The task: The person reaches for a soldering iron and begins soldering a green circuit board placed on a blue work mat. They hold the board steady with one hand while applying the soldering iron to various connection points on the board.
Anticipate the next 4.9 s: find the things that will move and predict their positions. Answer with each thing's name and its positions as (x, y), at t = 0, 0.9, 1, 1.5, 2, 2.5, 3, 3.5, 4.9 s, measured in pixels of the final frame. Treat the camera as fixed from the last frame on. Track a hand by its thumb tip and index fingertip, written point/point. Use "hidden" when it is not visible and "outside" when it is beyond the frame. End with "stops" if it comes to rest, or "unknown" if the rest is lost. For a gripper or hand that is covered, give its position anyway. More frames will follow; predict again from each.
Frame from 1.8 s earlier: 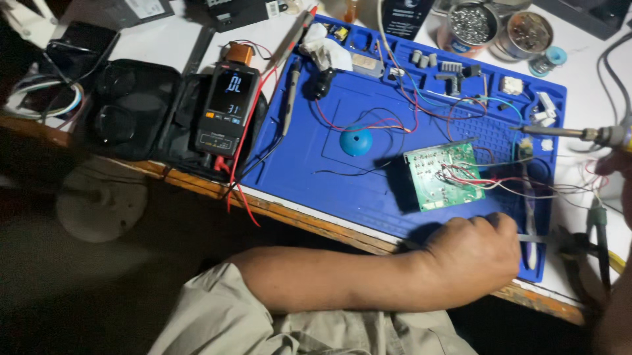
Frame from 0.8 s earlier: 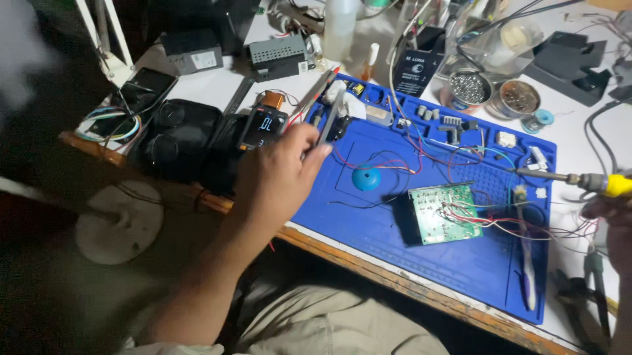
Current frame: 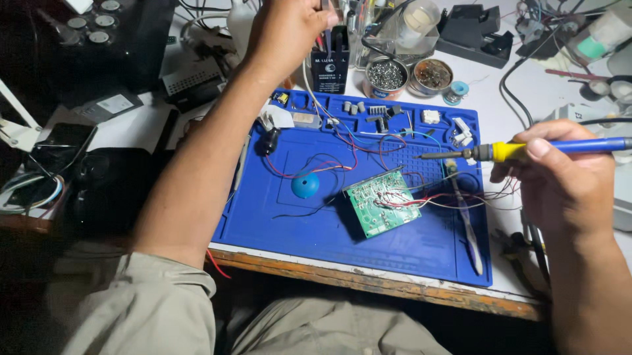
blue and yellow soldering iron: (510, 151) (573, 137) (518, 127) (560, 122) (625, 143) (608, 139) (583, 140) hidden (606, 138)
left hand: (338, 21)/(317, 26) (368, 112)/(362, 113) (413, 193)/(399, 188) (521, 262)/(523, 258) (489, 231)/(498, 235) (476, 224)/(479, 229) (512, 235)/(532, 223) unknown
right hand: (532, 149)/(524, 145) (631, 137)/(597, 143) outside/(603, 146) (620, 135)/(570, 137) outside/(608, 120) outside/(590, 119) outside/(568, 117) unknown

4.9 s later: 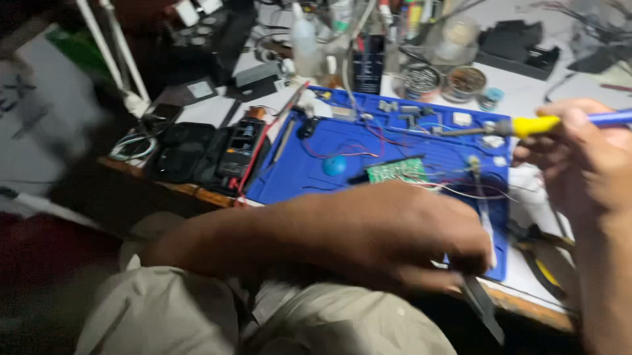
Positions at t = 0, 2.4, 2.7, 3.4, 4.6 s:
blue and yellow soldering iron: (533, 126) (466, 125) (469, 116) (451, 112) (447, 106)
right hand: (553, 119)/(533, 116) (491, 115)/(475, 119) (495, 112)/(482, 114) (476, 117)/(448, 103) (445, 113)/(425, 95)

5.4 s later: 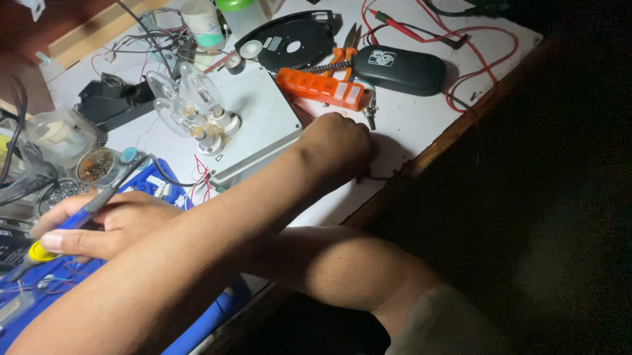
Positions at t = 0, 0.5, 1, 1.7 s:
blue and yellow soldering iron: (44, 249) (88, 190) (95, 159) (124, 130)
left hand: (361, 174)/(355, 166) (434, 294)/(453, 270) outside (138, 167)/(151, 150)
right hand: (54, 249)/(40, 242) (93, 191)/(97, 179) (97, 159)/(109, 141) (135, 141)/(141, 111)

